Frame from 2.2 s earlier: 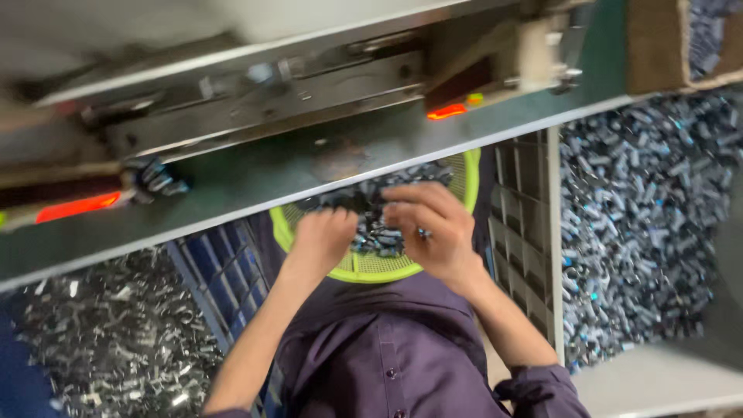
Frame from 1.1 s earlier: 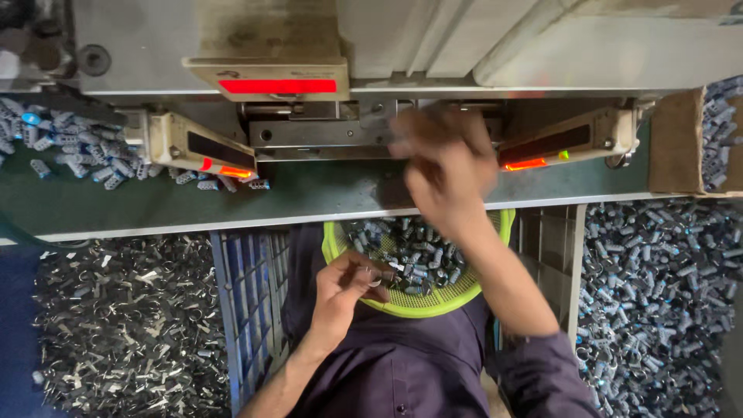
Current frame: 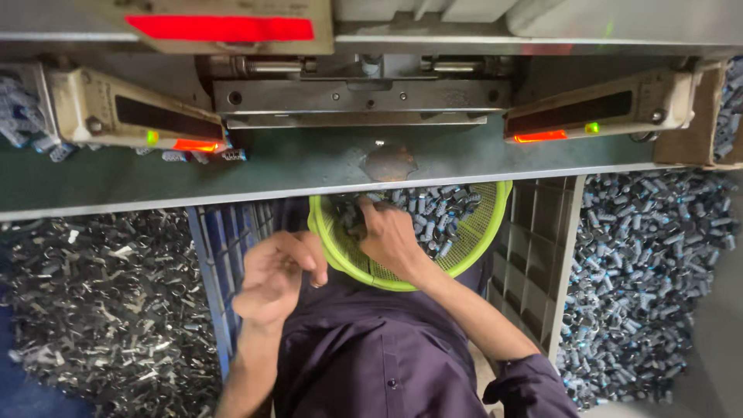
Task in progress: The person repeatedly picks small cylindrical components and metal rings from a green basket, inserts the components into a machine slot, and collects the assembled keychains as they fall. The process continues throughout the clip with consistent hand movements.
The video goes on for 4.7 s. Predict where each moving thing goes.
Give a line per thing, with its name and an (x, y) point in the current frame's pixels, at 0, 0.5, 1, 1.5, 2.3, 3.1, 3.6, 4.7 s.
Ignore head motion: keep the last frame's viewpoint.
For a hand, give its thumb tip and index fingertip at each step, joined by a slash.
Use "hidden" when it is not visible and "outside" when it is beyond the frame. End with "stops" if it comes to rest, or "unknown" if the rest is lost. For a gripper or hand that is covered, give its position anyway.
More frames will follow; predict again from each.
small grey cylinder with blue cap: hidden (382, 246) (391, 253) (404, 191) hidden hidden hidden hidden
small grey cylinder with blue cap: hidden hidden hidden hidden (360, 246) (397, 231) (353, 61) (348, 75)
left hand: (276, 282)/(306, 264) (385, 260)/(378, 243) (373, 265)/(382, 255) (341, 242)/(343, 231) (346, 252)/(342, 248) (225, 329)/(241, 315) (370, 247)/(360, 244) (309, 269)/(319, 263)
right hand: (362, 226)/(363, 202) (387, 260)/(394, 249) (395, 256)/(403, 242) (409, 189)/(426, 178) (373, 249)/(366, 235) (403, 225)/(415, 215) (382, 88)/(364, 60) (399, 254)/(388, 241)

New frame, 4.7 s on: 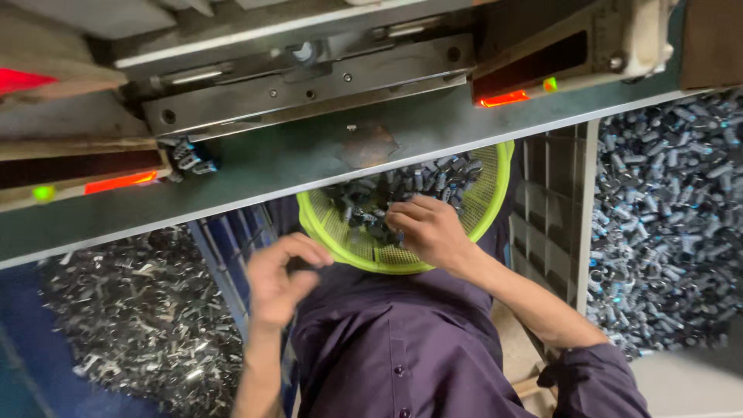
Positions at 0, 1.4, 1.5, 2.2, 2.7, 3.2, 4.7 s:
small grey cylinder with blue cap: hidden (346, 33) (333, 33) (318, 50) hidden hidden hidden
small grey cylinder with blue cap: hidden hidden hidden (373, 230) (410, 216) hidden hidden
left hand: (305, 266)/(315, 258) (253, 391)/(259, 383) (254, 368)/(264, 360) (355, 234)/(359, 225) (371, 255)/(371, 245) (311, 260)/(337, 266) (349, 275)/(354, 257)
right hand: (404, 232)/(389, 220) (348, 27)/(330, 26) (357, 45)/(323, 39) (392, 233)/(387, 225) (405, 224)/(415, 208) (364, 77)/(341, 68) (383, 168)/(394, 152)

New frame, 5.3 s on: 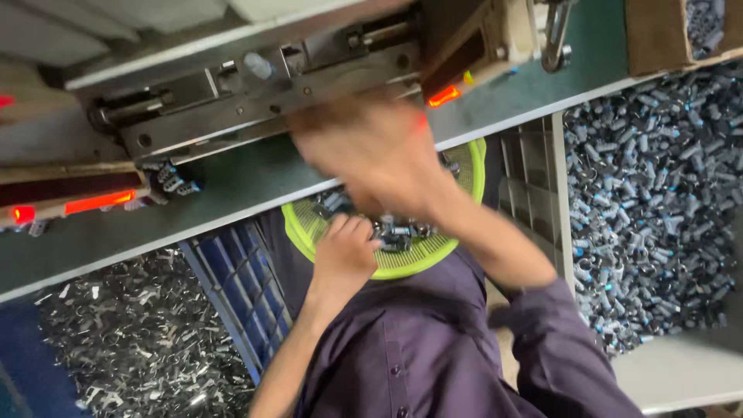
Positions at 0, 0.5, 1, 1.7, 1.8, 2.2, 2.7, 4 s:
small grey cylinder with blue cap: hidden hidden hidden (283, 169) (281, 170) (339, 248) (348, 223) (295, 63)
metal ring clip: hidden (379, 225) (350, 255) hidden hidden hidden hidden hidden
left hand: (380, 243)/(368, 240) (381, 243)/(363, 231) (375, 246)/(370, 231) (305, 148)/(282, 176) (303, 152)/(282, 178) (324, 246)/(331, 253) (337, 229)/(325, 226) (298, 190)/(295, 193)
right hand: (346, 164)/(315, 143) (403, 229)/(398, 223) (388, 235)/(405, 216) (287, 52)/(271, 50) (307, 79)/(286, 84) (346, 244)/(352, 236) (361, 222)/(372, 212) (340, 215)/(326, 198)

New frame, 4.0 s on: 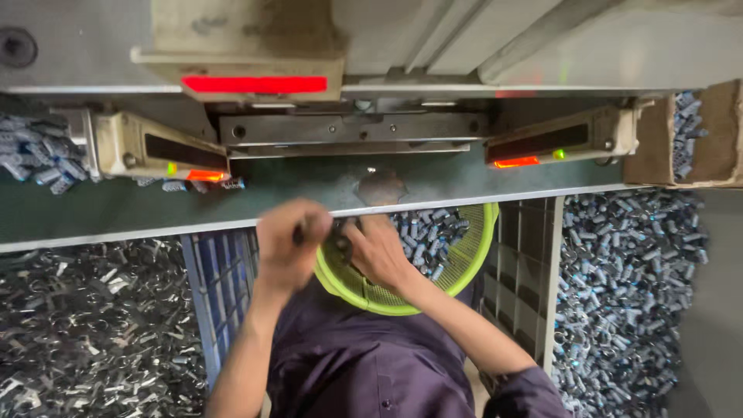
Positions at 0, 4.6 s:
left hand: (333, 214)/(328, 215) (342, 238)/(338, 226)
right hand: (351, 246)/(343, 226) (350, 257)/(365, 240)

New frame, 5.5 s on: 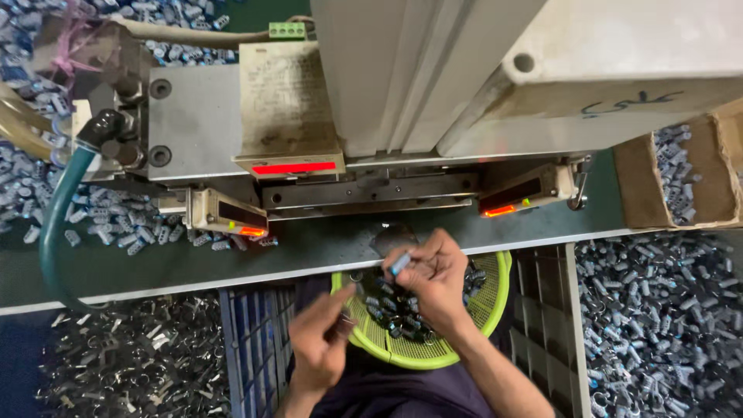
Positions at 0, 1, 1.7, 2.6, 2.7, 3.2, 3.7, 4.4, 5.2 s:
small grey cylinder with blue cap: hidden hidden hidden hidden hidden hidden (394, 342) (441, 290) hidden
left hand: (354, 310)/(359, 284) (363, 309)/(360, 294) (296, 265)/(322, 274) (379, 289)/(384, 275) (381, 284)/(387, 271) (381, 298)/(389, 289) (393, 335)/(387, 328) outside/(318, 417) (388, 291)/(383, 287)
right hand: (395, 268)/(419, 253) (383, 315)/(373, 302) (396, 232)/(404, 227) (423, 298)/(415, 294) (431, 309)/(422, 302) (417, 299)/(410, 286) (400, 342)/(399, 324) (439, 289)/(462, 276) (346, 192)/(332, 174)

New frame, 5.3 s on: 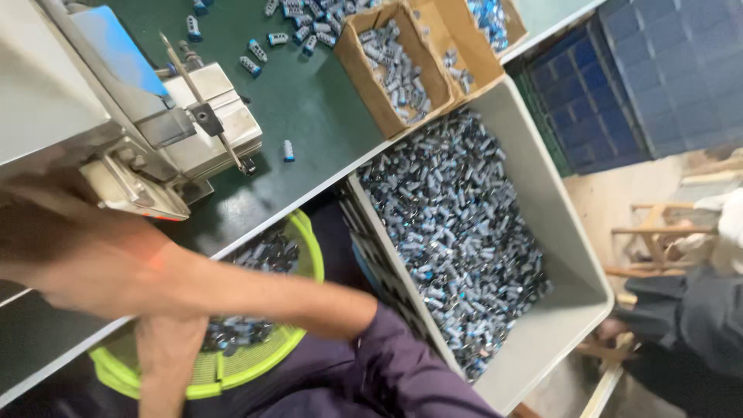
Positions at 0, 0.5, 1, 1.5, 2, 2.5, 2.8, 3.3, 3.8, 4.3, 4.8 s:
small grey cylinder with blue cap: hidden hidden (213, 323) (229, 271) (12, 161) (4, 182) (4, 182) hidden hidden hidden hidden
small grey cylinder with blue cap: hidden hidden hidden hidden (158, 337) (141, 360) (161, 346) (168, 352) (143, 276) outside outside
metal ring clip: hidden hidden hidden hidden hidden hidden (179, 351) (123, 388) outside hidden hidden
left hand: (205, 298)/(197, 291) (231, 326)/(227, 322) (181, 367)/(170, 362) (206, 309)/(196, 305) (213, 335)/(202, 340) (194, 346)/(186, 351) (174, 348)/(178, 344) (150, 369)/(132, 366) outside (112, 402)/(129, 386) (138, 388)/(144, 382)
right hand: (19, 267)/outside (260, 323)/(236, 320) (225, 323)/(238, 294) (224, 272)/(238, 255) (58, 153)/(23, 154) (70, 211)/(36, 224) (186, 324)/(170, 324) (204, 331)/(201, 319) (155, 257)/(165, 240) (126, 284)/(98, 299) (202, 319)/(185, 302)

